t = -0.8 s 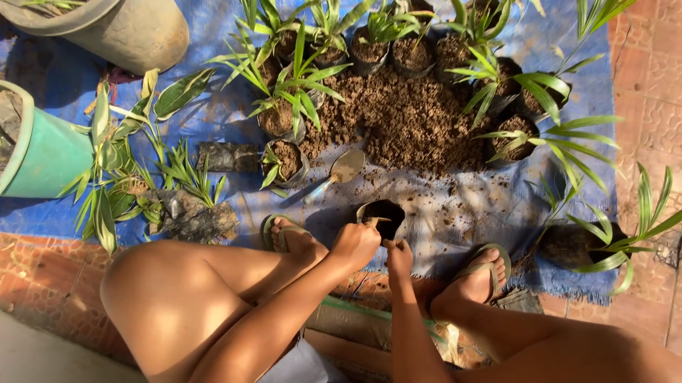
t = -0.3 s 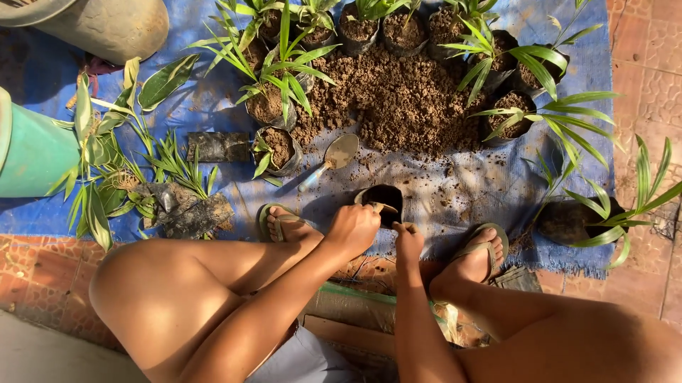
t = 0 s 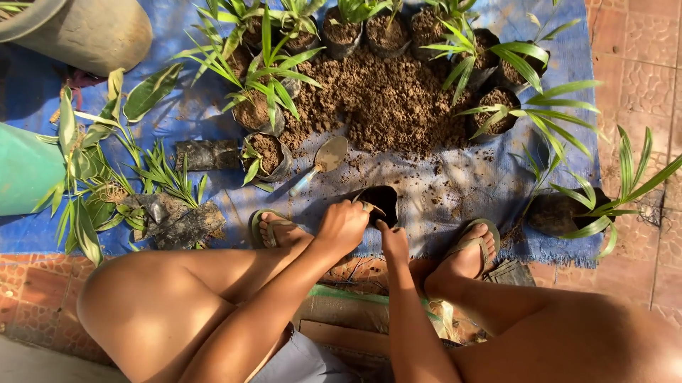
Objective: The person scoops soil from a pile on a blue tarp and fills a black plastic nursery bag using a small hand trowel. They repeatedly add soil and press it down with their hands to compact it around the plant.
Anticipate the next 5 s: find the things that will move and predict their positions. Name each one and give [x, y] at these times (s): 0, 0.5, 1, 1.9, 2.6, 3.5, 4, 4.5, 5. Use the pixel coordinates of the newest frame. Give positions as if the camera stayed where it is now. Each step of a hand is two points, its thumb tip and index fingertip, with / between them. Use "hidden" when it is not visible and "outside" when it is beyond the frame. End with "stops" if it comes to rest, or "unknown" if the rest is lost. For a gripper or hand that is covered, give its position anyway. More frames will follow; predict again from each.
left hand: [356, 220]/[357, 221] [358, 221]/[359, 224] [364, 218]/[362, 224] [364, 216]/[367, 217] [357, 223]/[355, 227] [361, 216]/[358, 217] [363, 217]/[363, 217] [357, 218]/[357, 218] [353, 214]/[357, 206]
right hand: [378, 223]/[385, 232] [377, 228]/[376, 235] [371, 231]/[370, 236] [391, 224]/[391, 229] [394, 225]/[393, 229] [393, 227]/[393, 232] [394, 225]/[394, 229] [392, 226]/[390, 230] [387, 241]/[388, 208]

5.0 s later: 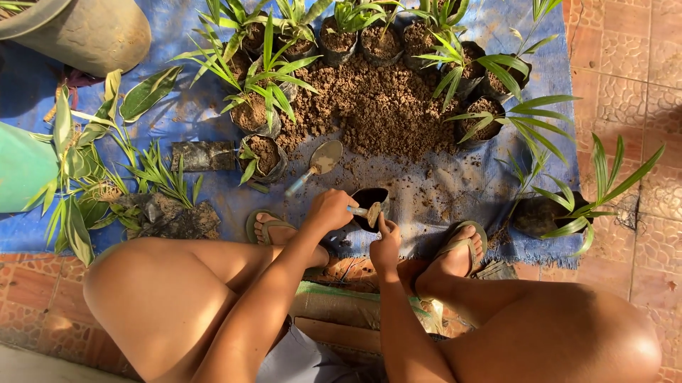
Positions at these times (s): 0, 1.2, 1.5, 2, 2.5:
small hand trowel with soil-caked blade: [369, 214] [371, 213] [363, 215] [355, 208] [365, 209]
right hand: [379, 242]/[380, 210] [387, 221]/[389, 223] stops

